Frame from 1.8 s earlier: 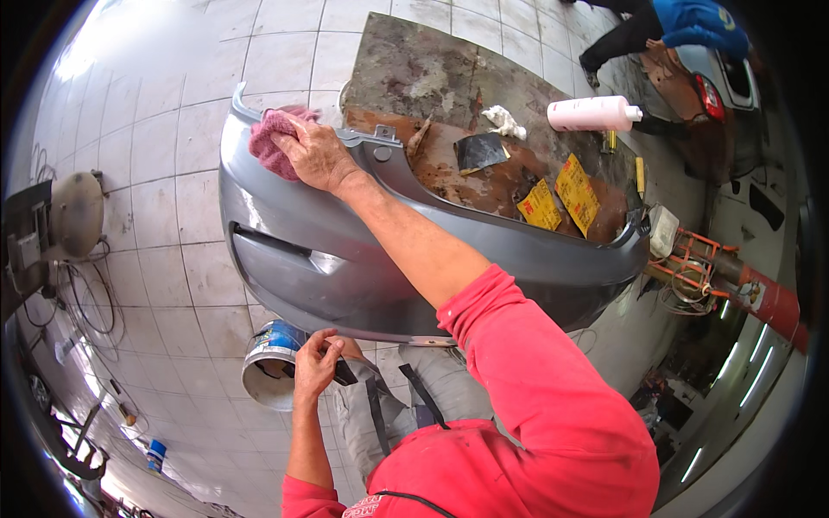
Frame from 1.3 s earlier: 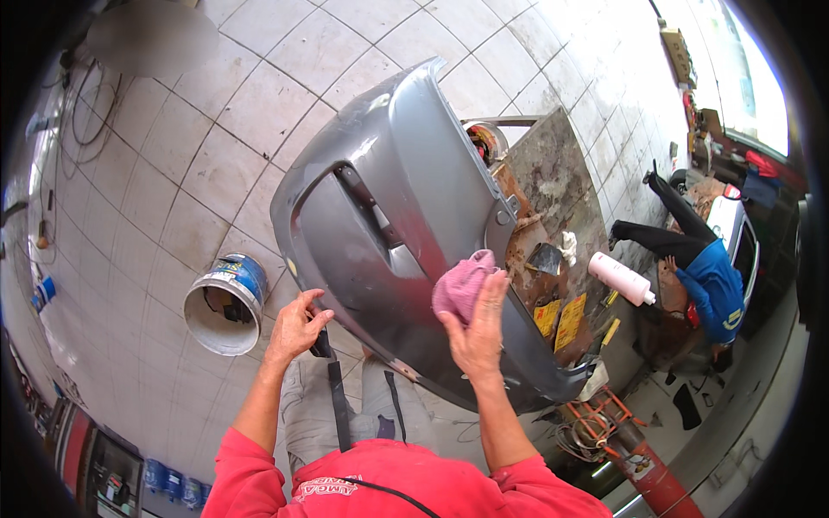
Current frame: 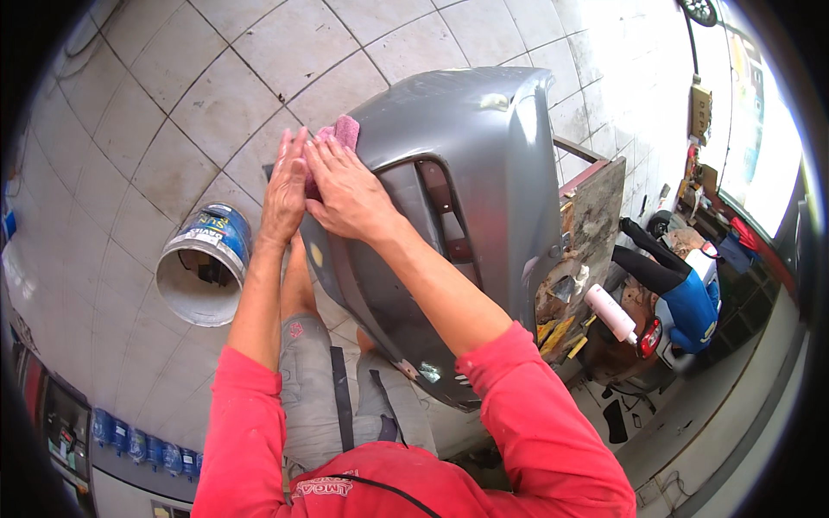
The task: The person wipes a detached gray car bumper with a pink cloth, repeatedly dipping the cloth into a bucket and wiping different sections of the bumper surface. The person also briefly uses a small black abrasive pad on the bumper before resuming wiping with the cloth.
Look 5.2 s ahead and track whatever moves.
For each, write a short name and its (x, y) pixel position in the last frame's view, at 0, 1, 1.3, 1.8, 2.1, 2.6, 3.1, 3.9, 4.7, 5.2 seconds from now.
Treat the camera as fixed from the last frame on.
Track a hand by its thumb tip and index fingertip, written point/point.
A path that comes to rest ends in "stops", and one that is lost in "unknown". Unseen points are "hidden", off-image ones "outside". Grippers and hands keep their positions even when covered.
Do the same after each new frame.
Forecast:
pink cloth: (330, 145) (473, 68) (338, 119) (311, 140) (507, 85) (458, 75) (297, 129) (458, 325) (351, 309) (263, 147)
small black abrasive pad: (269, 172) (422, 61) (374, 91) (291, 157) (470, 75) (359, 111) (282, 150) (419, 311) (333, 335) hidden
left hand: (306, 160)/(303, 133) (484, 72)/(478, 75) (345, 119)/(341, 123) (324, 157)/(316, 148) (518, 119)/(507, 91) (471, 77)/(445, 93) (300, 153)/(300, 140) (426, 340)/(447, 332) (371, 323)/(345, 306) (264, 134)/(271, 126)
right hand: (310, 200)/(316, 144) (515, 233)/(551, 207) (520, 238)/(554, 214) (517, 234)/(552, 211) (506, 234)/(547, 210) unknown

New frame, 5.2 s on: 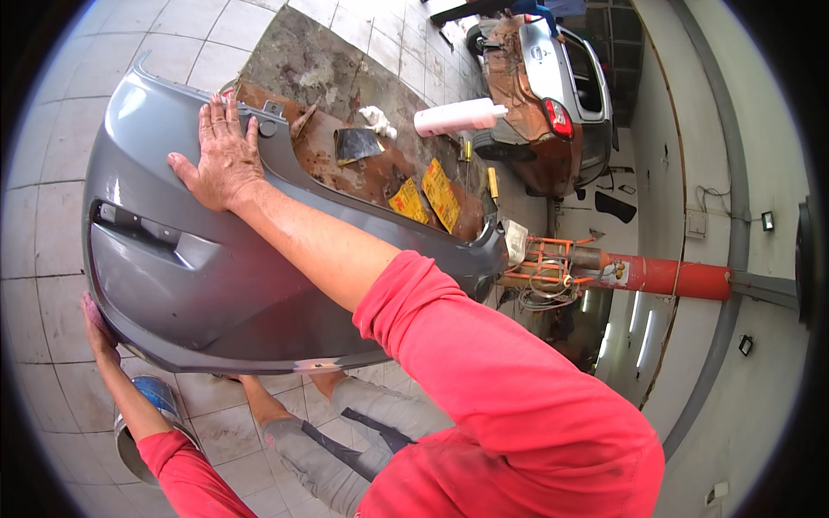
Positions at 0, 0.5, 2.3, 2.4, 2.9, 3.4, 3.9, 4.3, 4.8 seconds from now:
pink cloth: (93, 311) (180, 353) (265, 293) (282, 275) (132, 259) (168, 341) (119, 283) (336, 254) (187, 149)
small black abrasive pad: hidden hidden (266, 332) (284, 322) (98, 278) (165, 377) (93, 294) (303, 270) (179, 146)
left hand: (82, 302)/(88, 292) (153, 359)/(157, 343) (301, 311)/(265, 299) (322, 303)/(288, 289) (124, 247)/(100, 236) (178, 335)/(165, 332) (119, 271)/(101, 265) (335, 279)/(327, 253) (224, 167)/(210, 130)
right hand: (175, 162)/(212, 105) (196, 117)/(238, 70) unknown

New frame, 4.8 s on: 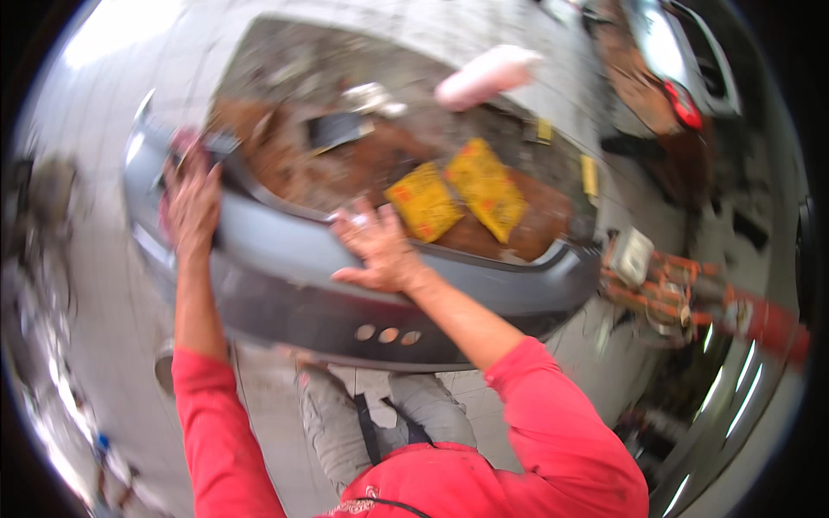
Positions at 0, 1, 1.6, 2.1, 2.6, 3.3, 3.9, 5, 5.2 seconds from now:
gray car bumper: (363, 298) (395, 297) (370, 376) (408, 451) (424, 449) (467, 437) (465, 455) (424, 455) (419, 453)
pink cloth: (181, 162) (385, 260) (350, 428) (308, 421) (323, 451) (382, 482) (355, 480) stops
small black abrasive pad: (175, 162) (362, 261) hidden hidden hidden hidden hidden hidden hidden
left hand: (216, 169)/(201, 142) (390, 279)/(384, 275) (341, 400)/(339, 396) (321, 402)/(315, 392) (304, 443)/(313, 434) (368, 475)/(368, 471) (352, 470)/(350, 467) (342, 464)/(341, 462) (347, 466)/(341, 462)
right hand: (341, 280)/(341, 222) (407, 243)/(422, 249) (411, 406)/(427, 391) (434, 475)/(455, 460) (465, 477)/(482, 460) (523, 459)/(537, 451) (498, 480)/(511, 465) (483, 485)/(501, 474) (486, 484)/(503, 473)

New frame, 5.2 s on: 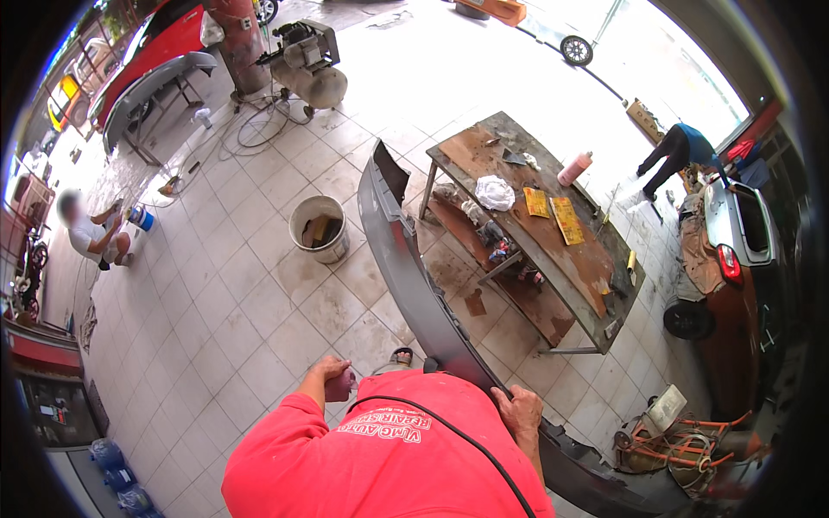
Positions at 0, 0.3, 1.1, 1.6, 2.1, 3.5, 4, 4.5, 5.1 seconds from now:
gray car bumper: (447, 343) (462, 361) (465, 371) (459, 369) (456, 358) (526, 307) (541, 282) (534, 278) (554, 242)
pink cloth: (338, 385) (335, 382) (341, 361) (326, 363) (336, 345) (459, 308) (491, 283) (494, 259) (543, 224)
left hand: (350, 362)/(341, 366) (346, 359)/(343, 366) (352, 341)/(352, 340) (337, 355)/(339, 355) (347, 338)/(351, 336) (465, 287)/(472, 278) (489, 261)/(492, 253) (493, 237)/(493, 232) (546, 208)/(540, 201)
right hand: (493, 391)/(511, 401) (490, 389)/(507, 400) (482, 387)/(499, 400) (477, 383)/(492, 394) (477, 378)/(492, 387) (574, 304)/(583, 315) (589, 277)/(598, 289) (585, 256)/(589, 270) (587, 232)/(585, 239)

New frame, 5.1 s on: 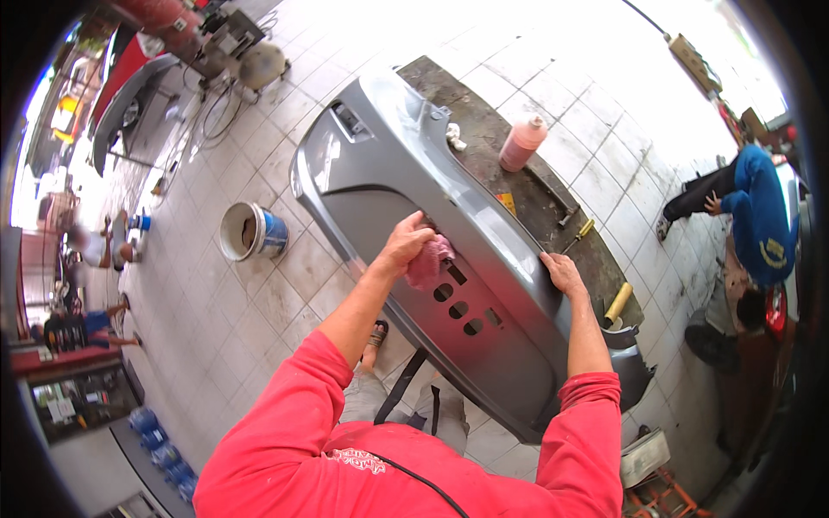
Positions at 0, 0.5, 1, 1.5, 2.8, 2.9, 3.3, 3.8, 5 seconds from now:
gray car bumper: (473, 272) (371, 224) stops
pink cloth: (429, 260) (447, 280) (317, 325) (246, 279) (176, 233) (175, 232) (154, 225) (130, 241) (163, 227)
left hand: (435, 236)/(439, 216) (441, 251)/(441, 239) (296, 343)/(286, 302) (246, 293)/(241, 274) (174, 232)/(171, 233) (172, 231)/(171, 230) (153, 236)/(154, 219) (127, 235)/(124, 224) (166, 236)/(170, 223)
right hand: (542, 255)/(544, 260) (465, 320)/(491, 285) (320, 344)/(326, 338) (236, 290)/(244, 280) (172, 246)/(184, 240) (169, 240)/(178, 232) (156, 229)/(160, 220) (127, 252)/(138, 241) (165, 232)/(158, 215)

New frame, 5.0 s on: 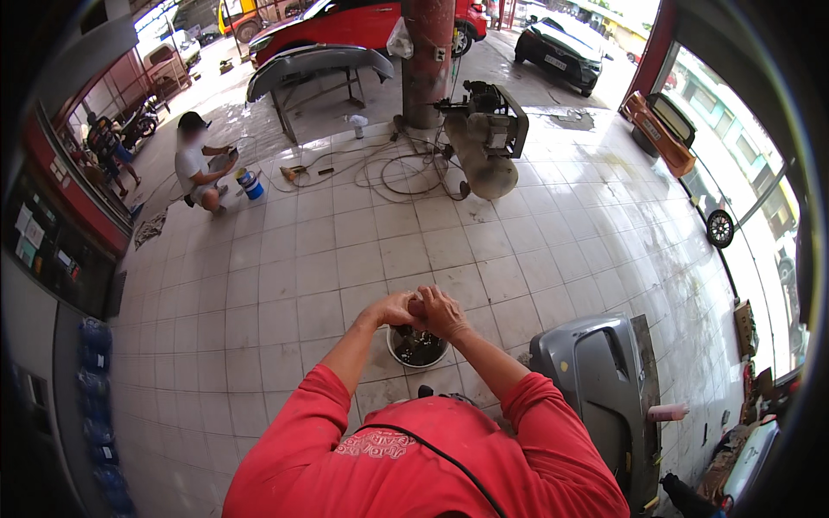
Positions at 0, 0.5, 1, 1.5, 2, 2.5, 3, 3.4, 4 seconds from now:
pink cloth: (416, 308) (425, 318) (439, 324) (430, 320) (493, 350) (470, 365) (547, 424) (632, 380) (586, 352)
small black abrasive pad: hidden (403, 326) (406, 324) (410, 321) (449, 367) (439, 355) (453, 383) (463, 401) (469, 461)
left hand: (421, 327)/(423, 310) (410, 307)/(414, 299) (430, 327)/(434, 329) (418, 300)/(415, 314) (471, 342)/(461, 356) (453, 332)/(454, 336) (534, 439)/(537, 432) (481, 390)/(477, 382) (480, 443)/(468, 440)
right hand: (416, 317)/(422, 291) (428, 315)/(424, 316) (451, 330)/(449, 329) (483, 359)/(477, 364) (515, 328)/(482, 327) (503, 370)/(493, 363) (530, 413)/(531, 402) (614, 385)/(629, 360) (558, 346)/(573, 334)

